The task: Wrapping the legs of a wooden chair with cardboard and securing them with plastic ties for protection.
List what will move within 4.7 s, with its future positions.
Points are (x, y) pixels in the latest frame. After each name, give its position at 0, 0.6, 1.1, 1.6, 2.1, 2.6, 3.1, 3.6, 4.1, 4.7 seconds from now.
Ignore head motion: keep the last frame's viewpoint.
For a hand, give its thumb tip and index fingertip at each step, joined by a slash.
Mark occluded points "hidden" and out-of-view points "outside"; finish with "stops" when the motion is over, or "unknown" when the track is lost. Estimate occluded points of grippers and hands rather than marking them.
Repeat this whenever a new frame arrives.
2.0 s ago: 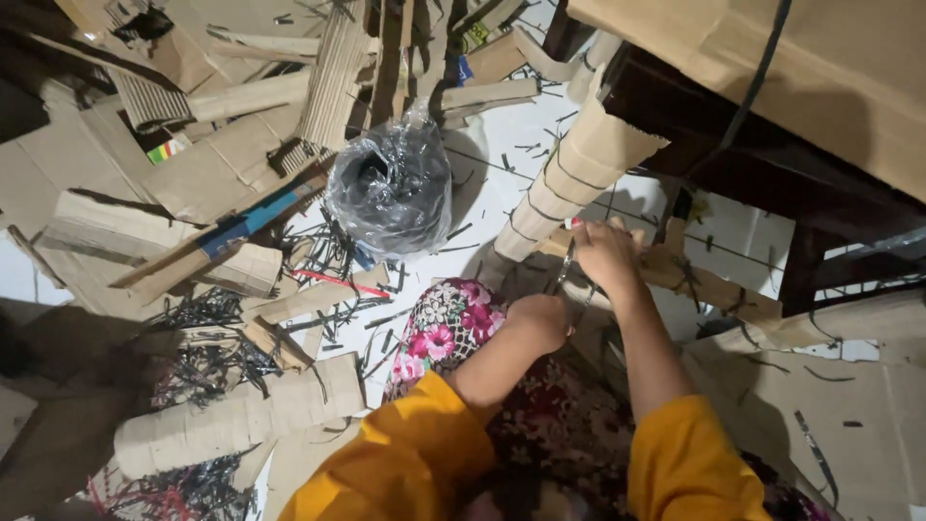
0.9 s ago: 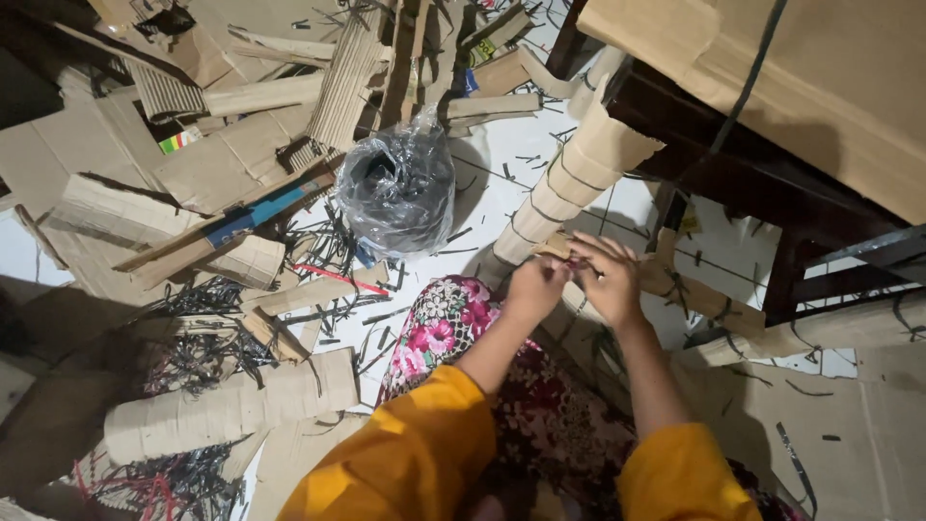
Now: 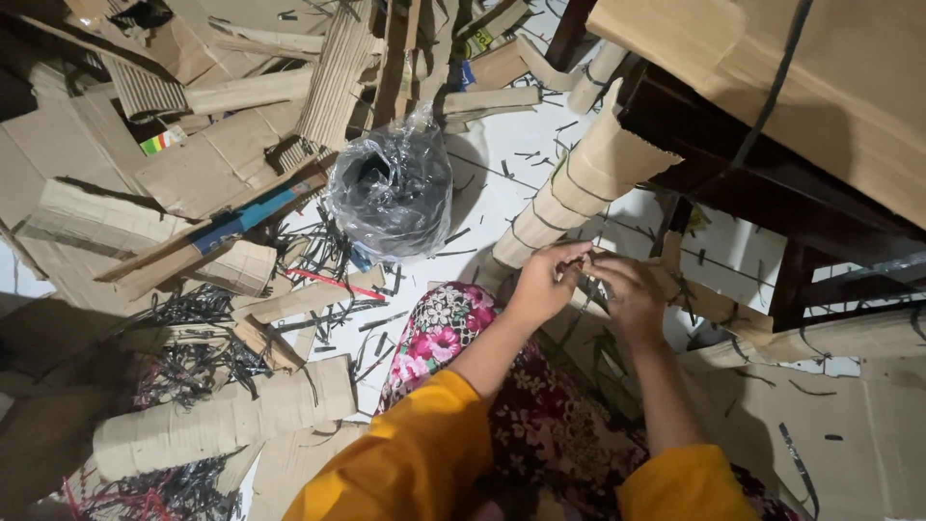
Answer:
black plastic tie: (580, 262) (577, 251) (581, 257) (588, 266) (582, 254) (582, 234) (592, 251) (597, 249) (587, 244) (581, 253)
left hand: (577, 270)/(589, 249) (581, 270)/(581, 254) (581, 271)/(585, 262) (576, 270)/(585, 268) (570, 291)/(570, 288) (581, 255)/(587, 258) (579, 257)/(565, 258) (595, 247)/(571, 269) (587, 248)/(571, 259) (582, 268)/(568, 237)
right hand: (600, 274)/(590, 268) (581, 246)/(573, 248) (597, 266)/(591, 266) (597, 266)/(590, 261) (588, 231)/(581, 228) (589, 235)/(576, 227) (606, 266)/(612, 242) (614, 256)/(633, 206) (587, 254)/(589, 243) (592, 253)/(585, 248)

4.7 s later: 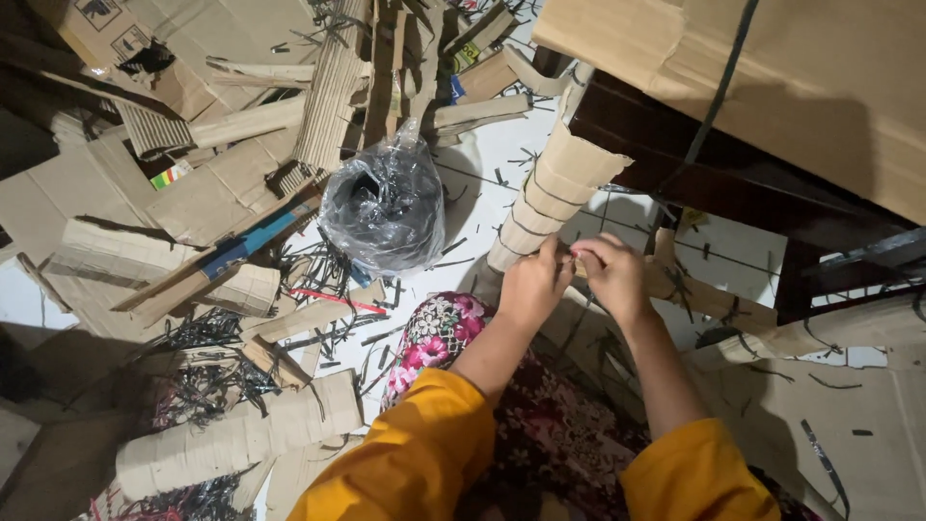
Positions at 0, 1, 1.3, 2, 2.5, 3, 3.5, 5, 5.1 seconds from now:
black plastic tie: (567, 255) (573, 250) (570, 254) (568, 279) (567, 290) (573, 292) (566, 280) (550, 269) (553, 269)
metal scissors: hidden hidden hidden hidden hidden (640, 404) (593, 339) (572, 334) (577, 338)
left hand: (568, 270)/(553, 240) (570, 259)/(569, 255) (558, 279)/(550, 275) (570, 291)/(568, 287) (583, 320)/(576, 313) (590, 320)/(579, 305) (566, 288)/(572, 292) (542, 291)/(548, 288) (541, 291)/(548, 290)
right hand: (579, 254)/(572, 250) (585, 251)/(580, 242) (586, 241)/(577, 234) (566, 320)/(557, 320) (653, 396)/(653, 413) (638, 410)/(650, 419) (594, 360)/(595, 351) (599, 353)/(548, 383) (606, 358)/(556, 386)

